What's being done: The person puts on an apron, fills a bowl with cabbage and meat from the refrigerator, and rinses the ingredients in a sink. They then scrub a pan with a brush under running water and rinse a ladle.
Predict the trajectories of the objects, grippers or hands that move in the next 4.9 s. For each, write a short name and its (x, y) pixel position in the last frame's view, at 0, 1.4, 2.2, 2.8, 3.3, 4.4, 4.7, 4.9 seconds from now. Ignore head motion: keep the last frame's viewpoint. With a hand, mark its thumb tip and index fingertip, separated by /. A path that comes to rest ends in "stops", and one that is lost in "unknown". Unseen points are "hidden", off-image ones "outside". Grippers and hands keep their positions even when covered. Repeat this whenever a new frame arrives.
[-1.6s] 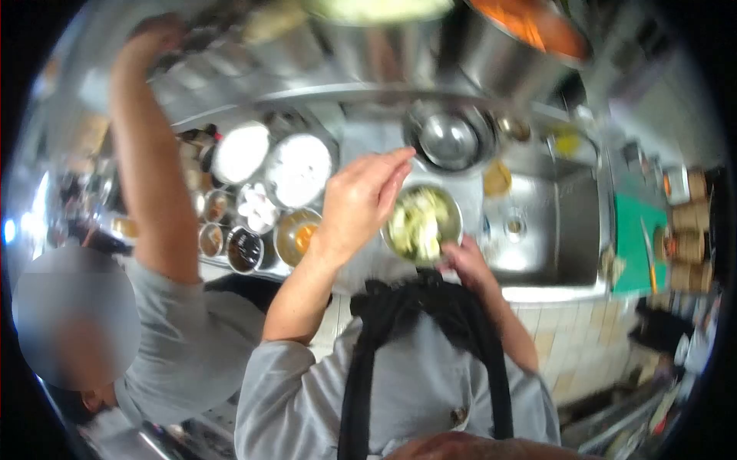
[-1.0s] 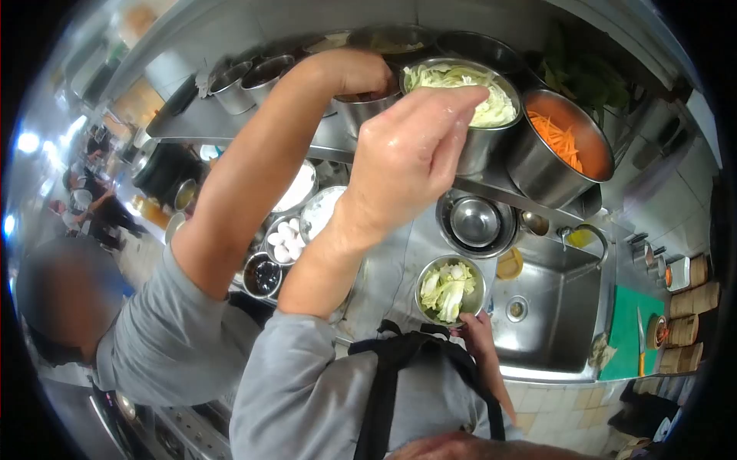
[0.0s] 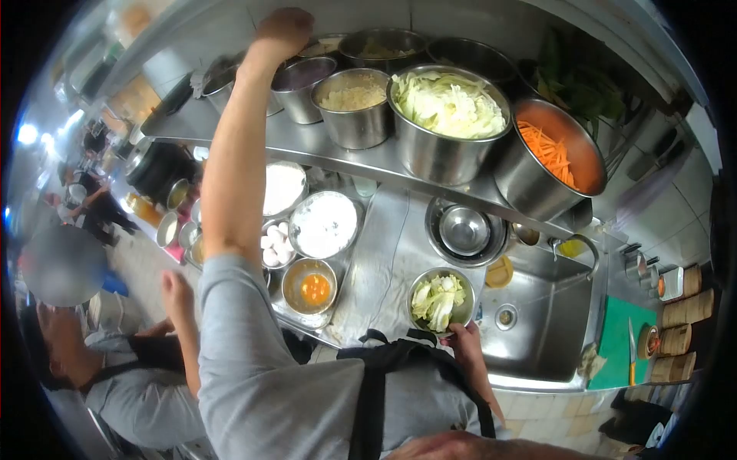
steel bowl of cabbage: (441, 301) (438, 299) (438, 300) (439, 300) (446, 304) (531, 404) (553, 418) (566, 416)
white tofu slices: hidden hidden hidden (337, 37) (260, 104) (548, 393) (555, 408) (571, 405)
left hand: (305, 19)/(307, 12) (318, 23)/(320, 17) (335, 51)/(348, 43) (338, 50)/(344, 38) (255, 104)/(264, 86) (547, 398)/(559, 382) (557, 411)/(573, 393) (571, 401)/(567, 389)
right hand: (452, 322)/(450, 313) (449, 321)/(448, 313) (449, 321)/(448, 315) (449, 321)/(448, 314) (455, 328)/(455, 320) (526, 424)/(530, 413) (547, 437)/(550, 428) (559, 434)/(559, 426)

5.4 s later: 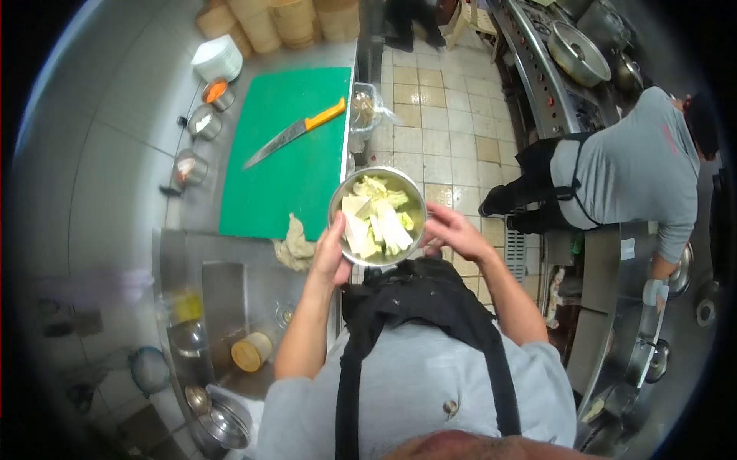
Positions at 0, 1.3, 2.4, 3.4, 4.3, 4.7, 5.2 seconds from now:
steel bowl of cabbage: (378, 216) (364, 21) (392, 4) (391, 1) outside (401, 10) (406, 17)
white tofu slices: (357, 223) (352, 24) (391, 7) (390, 3) outside (395, 13) (401, 20)
refrigerator door: (378, 29) (378, 29) outside outside outside stops
left hand: (340, 210)/(358, 203) (332, 20)/(346, 25) outside/(376, 13) outside/(379, 6) outside (321, 16)/(309, 24) (300, 25)/(294, 32)
right hand: (425, 220)/(416, 207) outside outside outside outside/(400, 5) (414, 7)/(410, 12) (419, 13)/(415, 18)

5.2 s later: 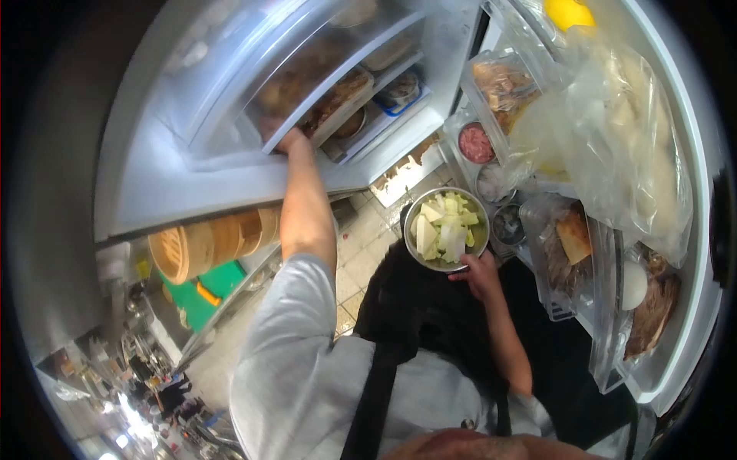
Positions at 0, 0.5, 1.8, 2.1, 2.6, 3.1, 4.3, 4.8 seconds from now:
steel bowl of cabbage: (446, 229) (450, 239) (447, 237) (448, 236) (451, 229) (456, 246) (480, 278) (474, 242)
white tofu slices: (426, 229) (432, 239) (427, 236) (428, 236) (439, 216) (433, 245) (465, 269) (451, 243)
plastic-wrapped golden food lump: hidden hidden (259, 109) (281, 141) (249, 308) (164, 282) hidden hidden
left hand: (274, 110)/(271, 108) (280, 84)/(270, 80) (261, 100)/(264, 99) (283, 135)/(288, 132) (226, 324)/(230, 305) (306, 254)/(313, 242) (495, 174)/(503, 167) (486, 241)/(492, 231)
right hand: (463, 252)/(461, 240) (468, 260)/(464, 249) (465, 257)/(460, 246) (465, 257)/(461, 245) (470, 253)/(464, 236) (471, 272)/(468, 261) (484, 304)/(482, 293) (481, 267)/(475, 258)

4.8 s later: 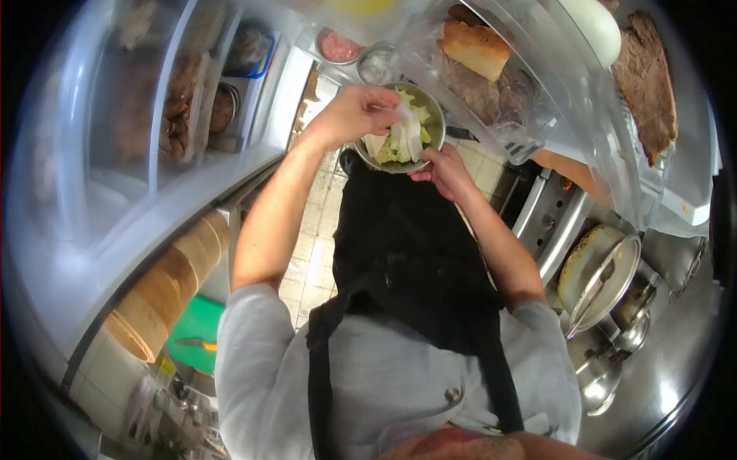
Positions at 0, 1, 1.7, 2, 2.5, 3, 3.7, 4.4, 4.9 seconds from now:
steel bowl of cabbage: (398, 128) (386, 134) (412, 133) (402, 128) (402, 141) (409, 144) (403, 141) (397, 122) (386, 122)
white tofu slices: (375, 143) (360, 141) (388, 135) (376, 132) (377, 146) (384, 147) (379, 145) (371, 126) hidden
translucent white seafood slices: (400, 116) (384, 129) (410, 127) (400, 123) (400, 137) (407, 139) (400, 138) (394, 118) hidden
translucent white seafood slices: hidden hidden (382, 68) (383, 63) (406, 142) (415, 145) (408, 143) (402, 125) hidden
handful of raw red meat slices: (339, 46) (339, 46) (339, 46) (339, 46) (339, 46) (343, 47) (349, 49) (351, 56) (370, 104)
left hand: (399, 111)/(400, 100) (360, 59)/(364, 53) (375, 51)/(374, 43) (370, 62)/(371, 54) (349, 45)/(349, 38) (357, 36)/(359, 26) (349, 38)/(350, 27) (346, 51)/(355, 43) (360, 107)/(371, 93)
right hand: (421, 146)/(411, 142) (408, 159)/(402, 154) (430, 158)/(423, 150) (423, 151)/(416, 146) (422, 163)/(416, 157) (429, 167)/(422, 161) (422, 163)/(418, 156) (418, 145)/(409, 142) (409, 143)/(399, 140)

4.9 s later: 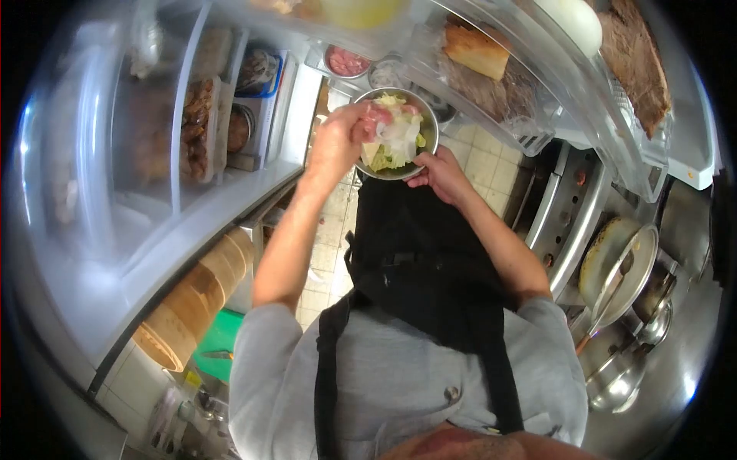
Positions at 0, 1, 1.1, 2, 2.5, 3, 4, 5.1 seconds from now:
steel bowl of cabbage: (394, 133) (385, 140) (386, 139) (377, 140) (365, 149) (350, 171) (365, 180) (373, 342)
refrigerator door: (518, 63) (518, 63) (518, 63) (518, 63) (518, 63) (518, 63) (518, 63) outside
handful of raw red meat slices: (375, 118) (370, 131) (371, 131) (355, 155) (337, 183) (318, 214) (351, 248) (372, 392)
handful of pale mushroom slices: (144, 55) (149, 46) (147, 47) (251, 131) (304, 158) (346, 181) (355, 194) (383, 347)
left hand: (366, 122)/(376, 107) (159, 37)/(150, 49) (154, 36)/(149, 49) (189, 155)/(233, 90) (338, 144)/(341, 122) (289, 197)/(307, 178) (334, 206)/(326, 174) (383, 365)/(364, 356)
right hand: (418, 152)/(408, 150) (412, 158)/(405, 152) (413, 158)/(405, 152) (411, 159)/(402, 146) (396, 164)/(387, 156) (387, 182)/(380, 174) (406, 189)/(396, 178) (521, 103)/(513, 99)

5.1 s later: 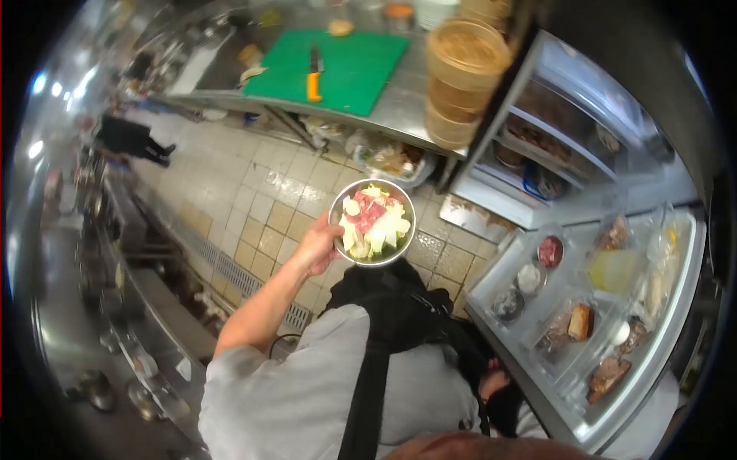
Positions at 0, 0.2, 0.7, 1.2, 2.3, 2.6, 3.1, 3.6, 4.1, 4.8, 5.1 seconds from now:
steel bowl of cabbage: (372, 222) (338, 212) (237, 164) (212, 117) (207, 64) (232, 40) (265, 30) (283, 33) (280, 29) (282, 20) (280, 22)
refrigerator door: (599, 310) (604, 312) (513, 241) (513, 241) hidden hidden hidden hidden hidden hidden hidden
handful of raw red meat slices: (367, 212) (334, 201) (234, 158) (207, 117) (205, 63) (232, 37) (268, 26) (287, 30) (286, 25) (285, 18) (285, 17)
handful of pale mushroom slices: (357, 230) (325, 218) (230, 171) (203, 127) (201, 71) (226, 44) (263, 29) (287, 30) (283, 26) (279, 21) hidden
beige cloth rag: (250, 75) (250, 75) (250, 75) (250, 75) (308, 47) (314, 52) stops
left hand: (343, 227)/(349, 209) (313, 220)/(321, 207) (222, 176)/(230, 167) (200, 128)/(204, 122) (197, 71)/(202, 69) (221, 46)/(228, 41) (256, 24)/(265, 21) (301, 10)/(303, 15) (279, 23)/(284, 21) (281, 11)/(286, 12) (278, 13)/(282, 7)
right hand: (508, 362)/(507, 357) (494, 368)/(505, 363) (392, 247)/(405, 240) (295, 108)/(300, 107) (307, 30)/(314, 23) (269, 26)/(283, 25) (269, 35)/(275, 37) (278, 36)/(280, 39) (278, 31)/(281, 33) (278, 27)/(282, 30) (275, 25)/(277, 28)

